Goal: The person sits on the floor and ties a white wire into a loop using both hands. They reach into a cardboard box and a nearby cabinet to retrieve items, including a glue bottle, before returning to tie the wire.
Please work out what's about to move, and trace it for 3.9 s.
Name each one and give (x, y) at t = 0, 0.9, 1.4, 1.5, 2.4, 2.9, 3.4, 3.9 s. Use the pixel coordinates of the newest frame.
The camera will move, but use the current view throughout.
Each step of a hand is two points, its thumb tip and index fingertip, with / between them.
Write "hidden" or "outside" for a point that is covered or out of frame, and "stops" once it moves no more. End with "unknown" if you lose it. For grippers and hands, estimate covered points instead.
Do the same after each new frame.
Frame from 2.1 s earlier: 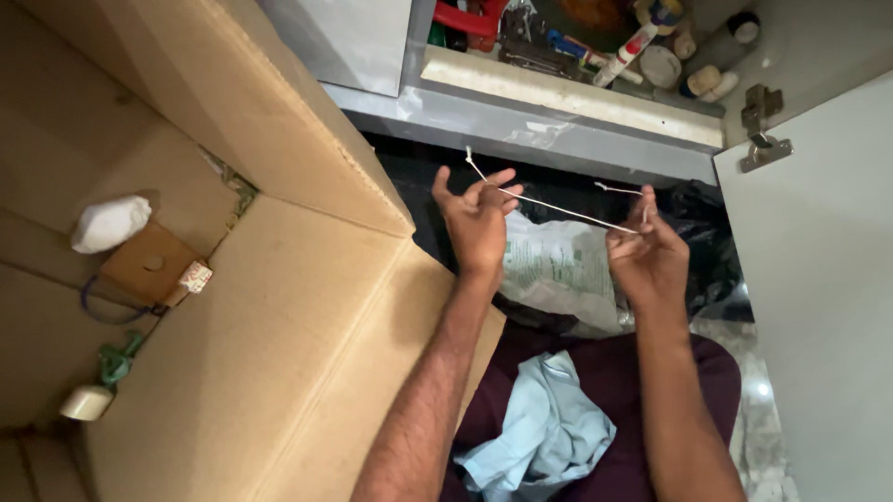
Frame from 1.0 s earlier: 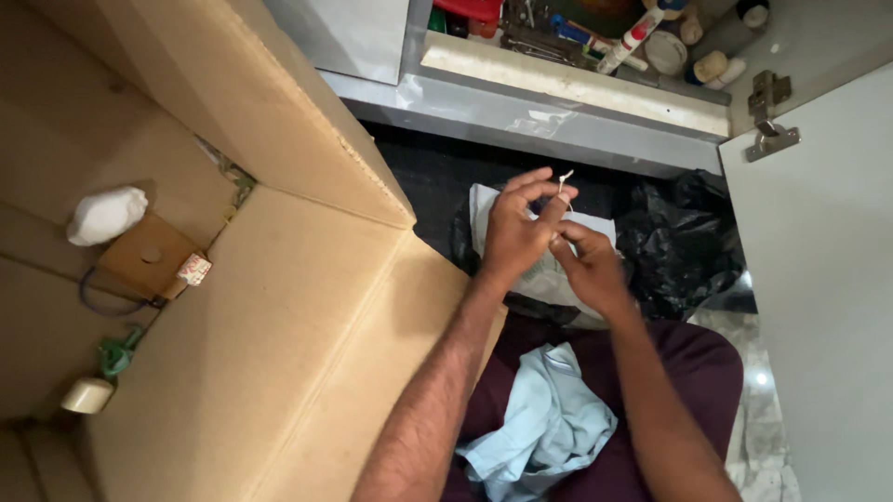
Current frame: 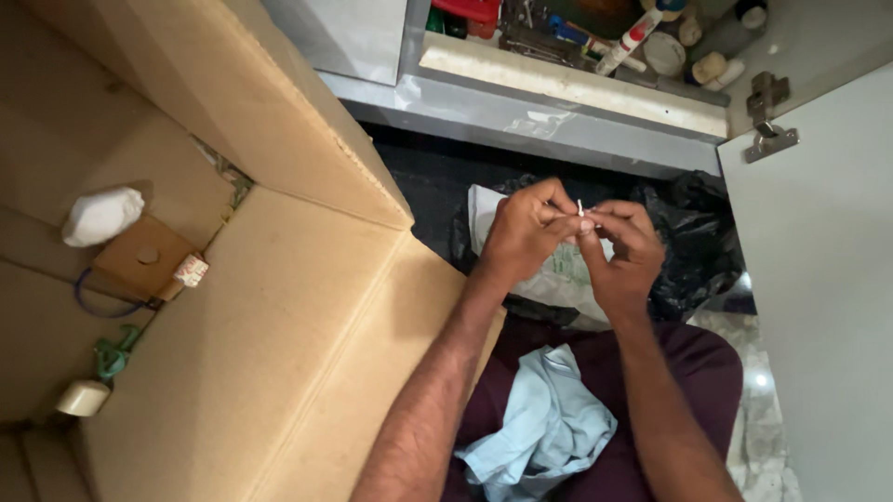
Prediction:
thin white wire: (580, 211) (588, 215) (583, 221) (581, 222) (582, 220) (583, 214) (574, 217) (544, 198)
left hand: (588, 216)/(574, 216) (584, 220)/(584, 209) (579, 227)/(572, 221) (577, 226)/(569, 220) (582, 227)/(567, 222) (579, 221)/(572, 219) (575, 224)/(563, 214) (578, 243)/(564, 240)
right hand: (583, 224)/(588, 211) (587, 220)/(595, 217) (580, 228)/(590, 221) (576, 229)/(587, 221) (582, 225)/(589, 218) (589, 222)/(592, 215) (577, 227)/(580, 222) (568, 238)/(581, 231)

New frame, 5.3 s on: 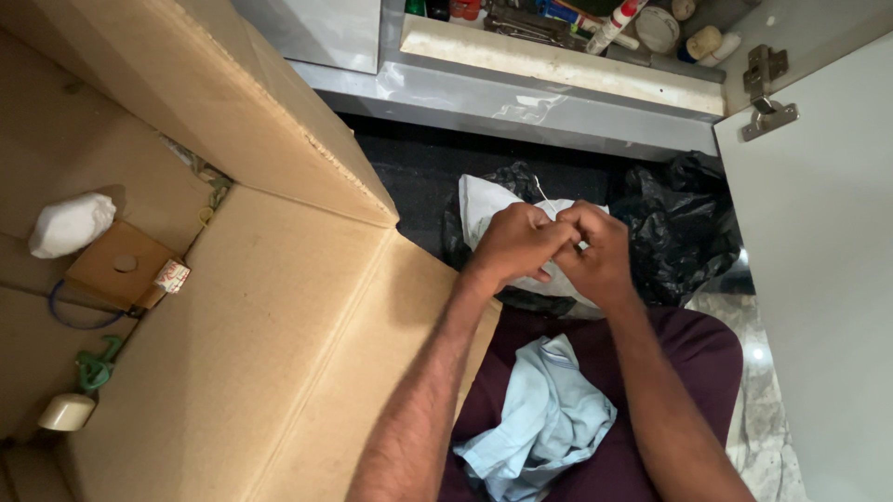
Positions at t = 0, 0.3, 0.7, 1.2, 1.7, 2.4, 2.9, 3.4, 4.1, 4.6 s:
thin white wire: (541, 191) (542, 191) (575, 226) (571, 218) (562, 219) (543, 192) stops
left hand: (566, 229)/(565, 246) (567, 215)/(564, 247) (565, 213)/(564, 216) (576, 225)/(564, 224) (567, 228)/(550, 231) (566, 225)/(561, 237) (567, 226)/(557, 233) (562, 235)/(545, 248) (560, 232)/(547, 254) (563, 211)/(557, 243)
right hand: (557, 236)/(561, 229) (566, 231)/(556, 228) (589, 217)/(591, 217) (571, 225)/(576, 222) (568, 226)/(574, 218) (552, 232)/(566, 227) (564, 228)/(571, 219) (544, 250)/(559, 221) (534, 244)/(552, 227) (556, 229)/(549, 232)

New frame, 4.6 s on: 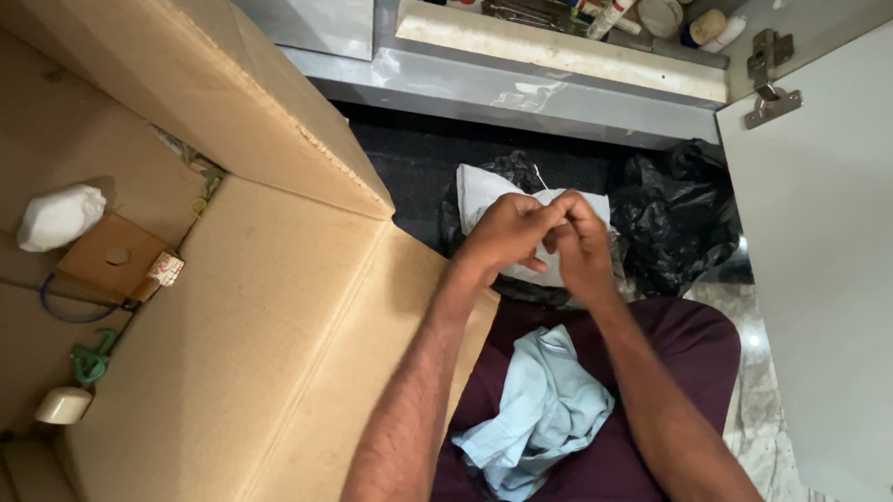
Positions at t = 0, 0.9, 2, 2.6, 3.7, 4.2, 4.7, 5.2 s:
thin white wire: (541, 180) (541, 181) (543, 175) (553, 192) (546, 176) (545, 173) (549, 213) (538, 166)
left hand: (563, 201)/(557, 234) (554, 221)/(545, 245) (567, 228)/(551, 226) (559, 208)/(568, 228) (572, 219)/(565, 231) (579, 213)/(577, 215) (584, 216)/(584, 211) (576, 216)/(566, 220)
right hand: (556, 220)/(549, 223) (532, 239)/(551, 222) (550, 223)/(570, 219) (568, 207)/(565, 206) (566, 220)/(572, 218) (589, 219)/(581, 208) (591, 215)/(589, 215) (578, 211)/(587, 202)

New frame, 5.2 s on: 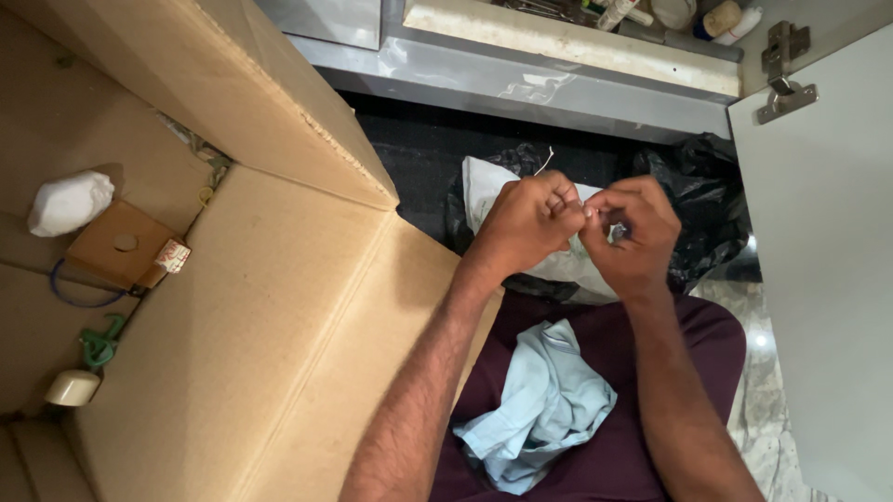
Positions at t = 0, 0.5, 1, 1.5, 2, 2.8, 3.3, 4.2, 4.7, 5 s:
thin white wire: (546, 162) (545, 163) (542, 166) (584, 214) (596, 195) (540, 170) (546, 169) stops
left hand: (584, 211)/(574, 216) (584, 210)/(580, 215) (582, 207)/(581, 231) (584, 200)/(593, 206) (589, 200)/(596, 200) (599, 208)/(582, 207) (599, 214)/(586, 211) (596, 227)/(583, 225) (599, 217)/(596, 242) (593, 218)/(580, 227)
right hand: (586, 207)/(594, 198) (566, 214)/(586, 210) (589, 212)/(591, 217) (603, 208)/(600, 207) (599, 205)/(602, 195) (597, 205)/(605, 200) (601, 208)/(611, 204) (575, 211)/(602, 218) (597, 213)/(599, 217) (590, 217)/(599, 209)

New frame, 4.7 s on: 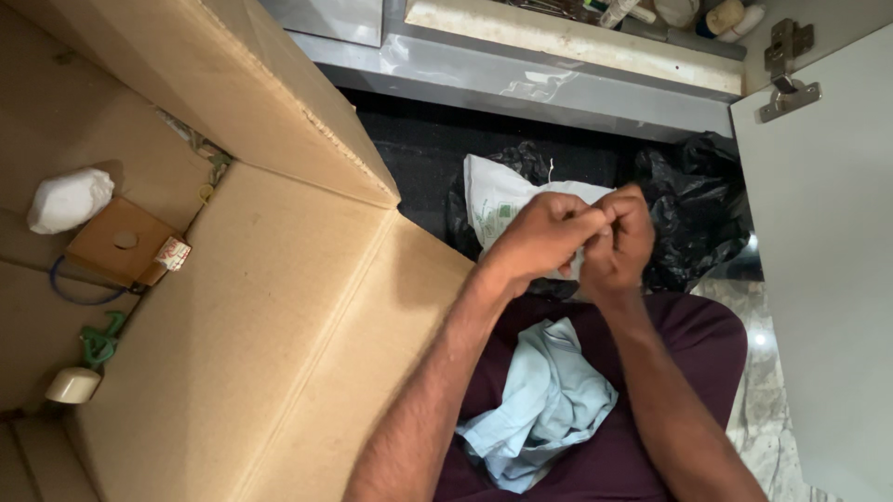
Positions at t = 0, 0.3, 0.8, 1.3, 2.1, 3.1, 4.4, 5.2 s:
thin white wire: (550, 172) (550, 172) (546, 174) (545, 172) (547, 172) (585, 197) (602, 193) (598, 207)
left hand: (603, 215)/(599, 241) (597, 216)/(583, 225) (586, 222)/(567, 232) (580, 212)/(575, 243) (581, 205)/(581, 224) (585, 203)/(580, 207) (578, 194)/(577, 215) (517, 169)/(536, 157)
right hand: (600, 212)/(602, 216) (593, 215)/(603, 207) (561, 223)/(585, 212) (580, 217)/(581, 222) (577, 216)/(588, 208) (597, 210)/(598, 198) (659, 182)/(648, 184) (735, 167)/(728, 175)

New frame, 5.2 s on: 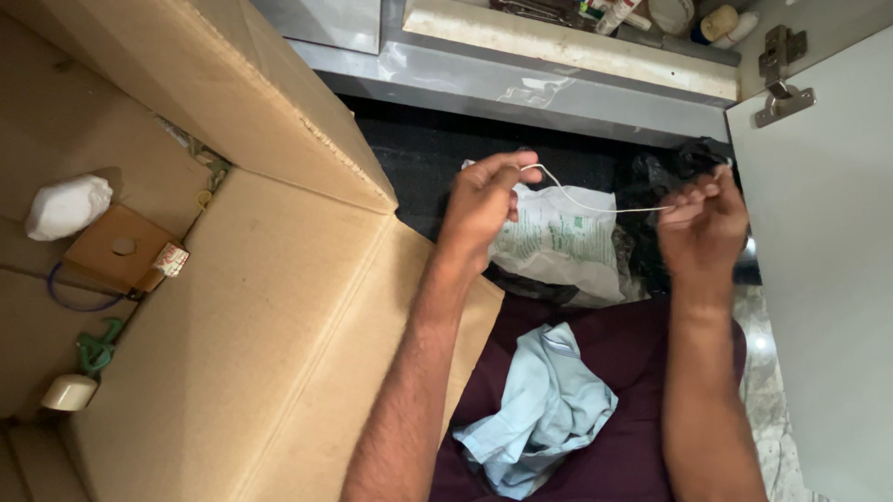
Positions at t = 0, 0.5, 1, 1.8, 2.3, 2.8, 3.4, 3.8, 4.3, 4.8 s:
thin white wire: (593, 209) (596, 217) (570, 195) (592, 193) (601, 201) (597, 203) (591, 201) (590, 204) (592, 206) (599, 209)
left hand: (513, 172)/(531, 160) (523, 165)/(546, 152) (548, 176)/(571, 186) (586, 205)/(590, 193) (589, 205)/(598, 195) (590, 206)/(585, 196) (591, 210)/(581, 198) (586, 213)/(577, 202) (590, 213)/(579, 202) (593, 214)/(587, 201)
right hand: (728, 168)/(722, 177) (674, 165)/(673, 162) (570, 200)/(581, 183) (600, 204)/(615, 171) (607, 206)/(614, 202) (599, 209)/(609, 204) (592, 212)/(598, 203) (593, 212)/(596, 204) (596, 211)/(597, 206) (601, 210)/(605, 206)

